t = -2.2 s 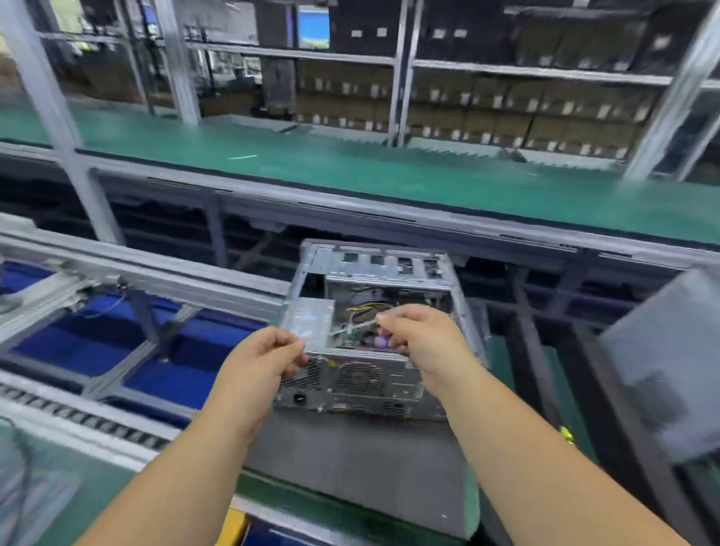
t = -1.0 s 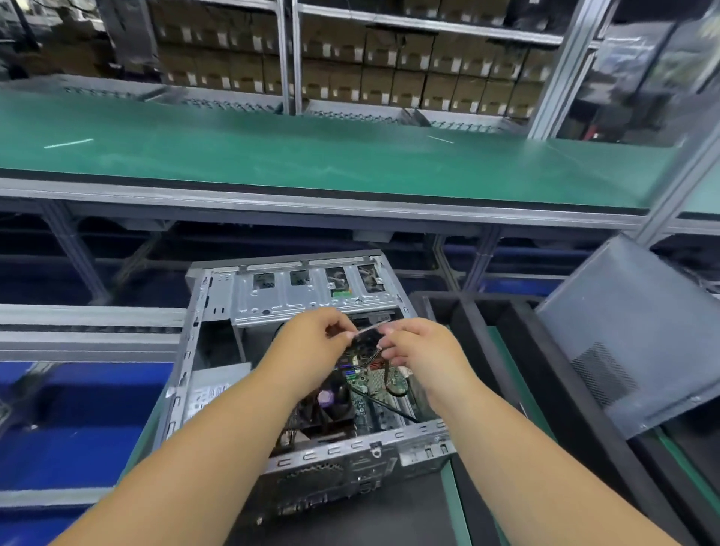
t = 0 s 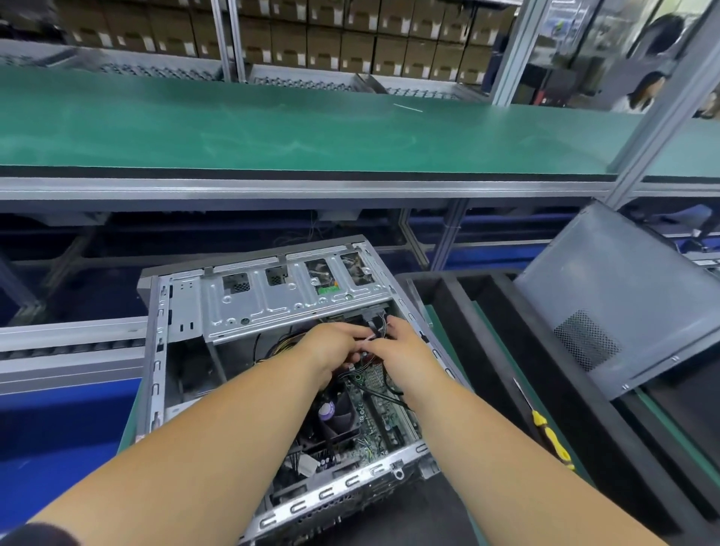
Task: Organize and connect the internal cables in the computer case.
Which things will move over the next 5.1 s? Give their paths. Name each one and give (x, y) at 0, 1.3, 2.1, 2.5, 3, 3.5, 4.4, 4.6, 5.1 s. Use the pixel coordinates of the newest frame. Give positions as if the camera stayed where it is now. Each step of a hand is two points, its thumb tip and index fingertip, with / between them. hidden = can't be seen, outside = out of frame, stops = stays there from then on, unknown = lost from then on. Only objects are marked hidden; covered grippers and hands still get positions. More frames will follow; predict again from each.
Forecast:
white cable tie: (370, 337) (374, 324) (370, 316) (379, 315) (375, 315) (373, 315) (368, 321) (367, 323) (360, 319)
left hand: (357, 348)/(375, 335) (351, 319)/(365, 322) (369, 309)/(372, 324) (364, 310)/(379, 314) (368, 315)/(373, 316) (369, 317)/(376, 319) (372, 314)/(369, 325) (363, 316)/(360, 326) (333, 307)/(327, 315)
right hand: (361, 340)/(386, 313) (385, 308)/(382, 305) (374, 320)/(373, 315) (388, 312)/(385, 312) (384, 314)/(380, 313) (381, 316)/(377, 316) (377, 319)/(374, 317) stops

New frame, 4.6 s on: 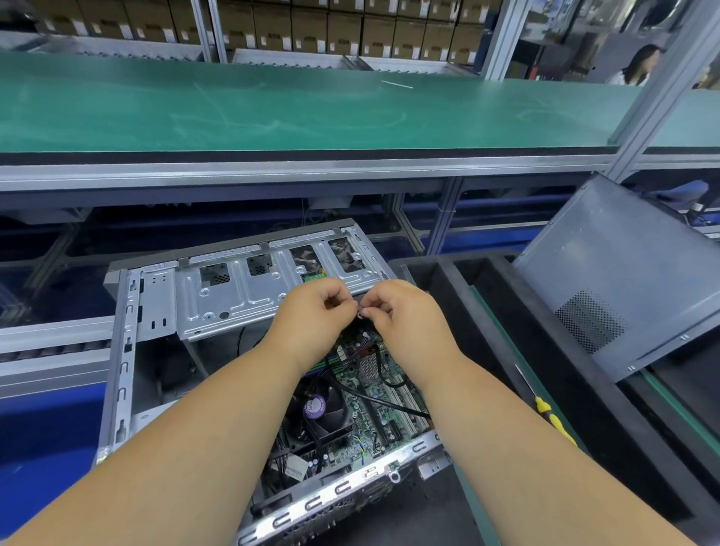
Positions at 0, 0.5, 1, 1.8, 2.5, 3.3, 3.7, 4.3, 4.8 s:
white cable tie: (359, 312) (350, 308) (363, 312) (357, 320) (352, 329) (331, 336) stops
left hand: (353, 305)/(350, 315) (320, 297)/(314, 306) (349, 293)/(329, 291) (352, 322)/(349, 328) (336, 340)/(341, 345) (231, 352)/(247, 354) (233, 374)/(242, 378) (242, 386)/(239, 383) (248, 383)/(244, 386)
right hand: (364, 309)/(362, 309) (368, 305)/(368, 311) (375, 318)/(366, 314) (369, 319)/(366, 318) (371, 323)/(365, 324) (352, 374)/(338, 381) (361, 426)/(339, 416) (366, 442)/(357, 427) (365, 438)/(356, 424)

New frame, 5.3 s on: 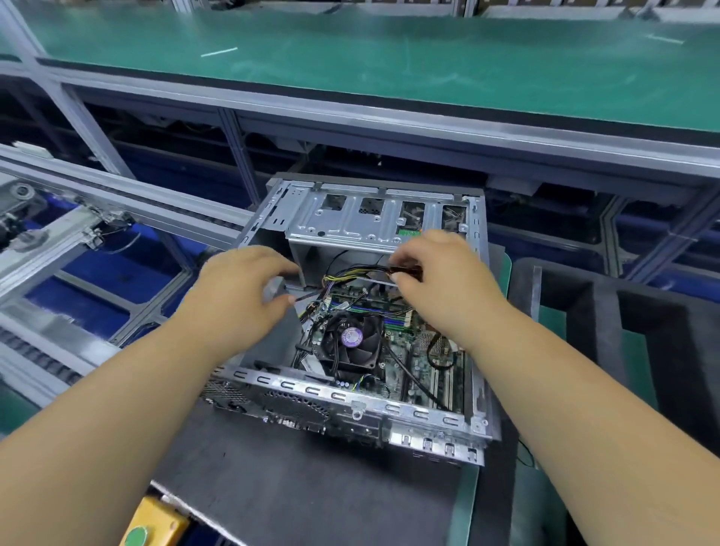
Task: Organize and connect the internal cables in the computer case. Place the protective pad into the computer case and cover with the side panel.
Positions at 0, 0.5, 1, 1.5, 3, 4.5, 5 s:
left hand: (289, 294)/(293, 266) (268, 314)/(224, 264) (255, 319)/(226, 264) (42, 354)/(36, 314) outside outside outside
right hand: (394, 271)/(389, 259) (482, 330)/(497, 256) (469, 376)/(502, 318) (198, 320)/(204, 280) outside outside outside

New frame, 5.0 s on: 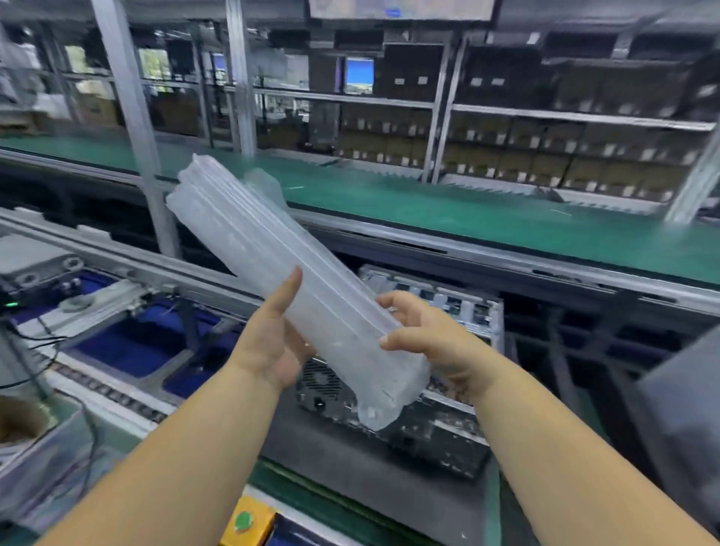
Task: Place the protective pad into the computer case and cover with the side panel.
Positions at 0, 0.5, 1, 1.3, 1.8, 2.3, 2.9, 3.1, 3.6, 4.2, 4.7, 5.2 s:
translucent air cushion pad: (302, 287) (390, 291) (411, 307) (414, 277) (405, 319) (406, 339) (407, 345) (409, 344) (398, 350) (401, 357) stops
left hand: (302, 270)/(322, 278) (409, 295)/(408, 298) (385, 304)/(379, 299) (381, 288)/(370, 284) (344, 291)/(344, 297) (368, 294)/(366, 287) (365, 299)/(359, 305) (369, 297)/(365, 301) (384, 322)/(359, 325) (403, 339)/(412, 327) (408, 346)/(419, 331) (403, 347)/(409, 343)
right hand: (376, 345)/(366, 311) (431, 345)/(451, 272) (451, 328)/(457, 278) (457, 316)/(467, 263) (441, 351)/(426, 312) (446, 370)/(431, 356) (443, 367)/(435, 359) (443, 362)/(435, 351) (420, 362)/(413, 344) (409, 348)/(435, 351) (434, 356)/(445, 351) (415, 382)/(419, 365)

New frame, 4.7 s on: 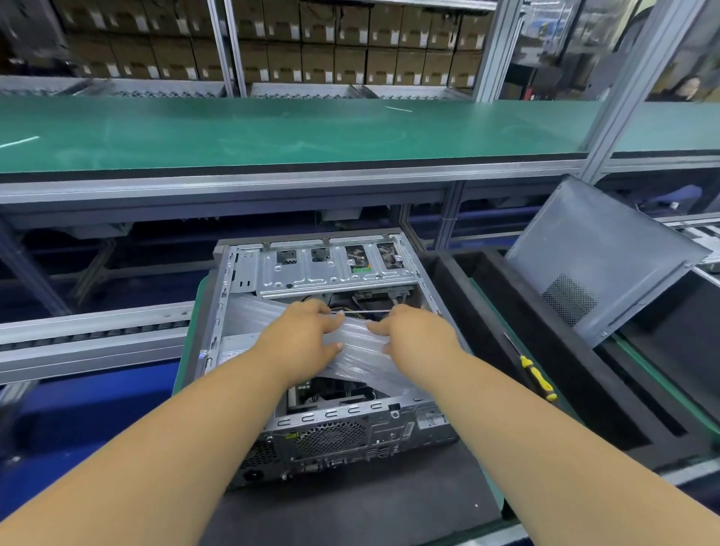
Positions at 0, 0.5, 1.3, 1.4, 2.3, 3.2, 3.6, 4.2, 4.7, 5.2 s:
gray vented side panel: (599, 259) (599, 259) (599, 259) (599, 259) (615, 261) (610, 260) (633, 215) (453, 183) (338, 265) (325, 314)
left hand: (342, 338)/(344, 309) (341, 345)/(341, 331) (396, 311)/(400, 292) (422, 309)/(426, 289) (617, 303)/(623, 288) (591, 264)/(606, 251) (590, 257)/(607, 245) (322, 150)/(385, 186) (170, 324)/(200, 295) (191, 389)/(211, 356)
right hand: (380, 336)/(384, 321) (375, 381)/(364, 353) (491, 283)/(478, 284) (525, 278)/(514, 278) (691, 257)/(701, 254) (690, 244)/(677, 240) outside (667, 217)/(639, 200) (527, 296)/(476, 285) (468, 367)/(436, 343)

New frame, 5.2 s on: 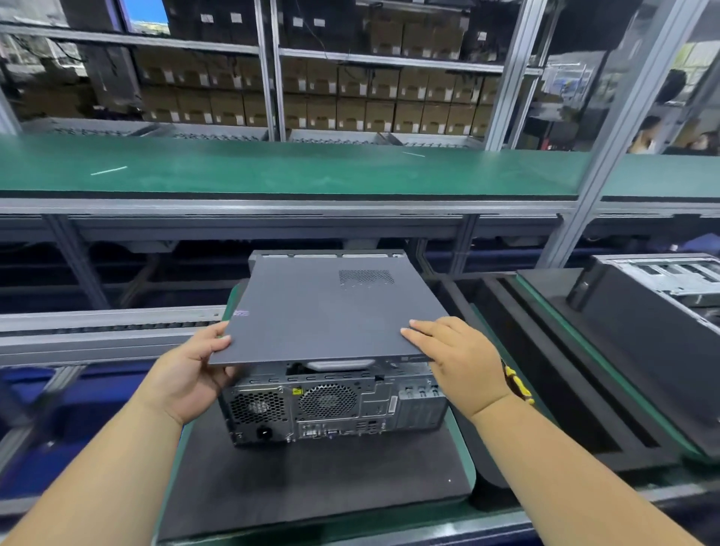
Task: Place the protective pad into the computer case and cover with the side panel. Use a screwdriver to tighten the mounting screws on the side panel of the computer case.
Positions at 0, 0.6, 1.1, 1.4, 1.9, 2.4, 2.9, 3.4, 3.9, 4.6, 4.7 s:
gray vented side panel: (332, 306) (331, 320) (334, 320) stops
left hand: (229, 340)/(245, 319) (242, 334)/(235, 326) (307, 320)/(291, 292) (309, 321)/(292, 293) (310, 320)/(293, 293) (286, 312)/(243, 307) (291, 311)/(248, 310) (283, 364)/(254, 338) (268, 382)/(236, 352) (272, 379)/(242, 354) (272, 378)/(245, 344)
right hand: (437, 346)/(412, 324) (400, 363)/(403, 336) (375, 310)/(406, 281) (371, 316)/(404, 283) (373, 312)/(402, 284) (403, 302)/(432, 308) (407, 296)/(433, 307) (403, 349)/(433, 339) (415, 379)/(427, 349) (416, 378)/(426, 355) (416, 379)/(427, 355)

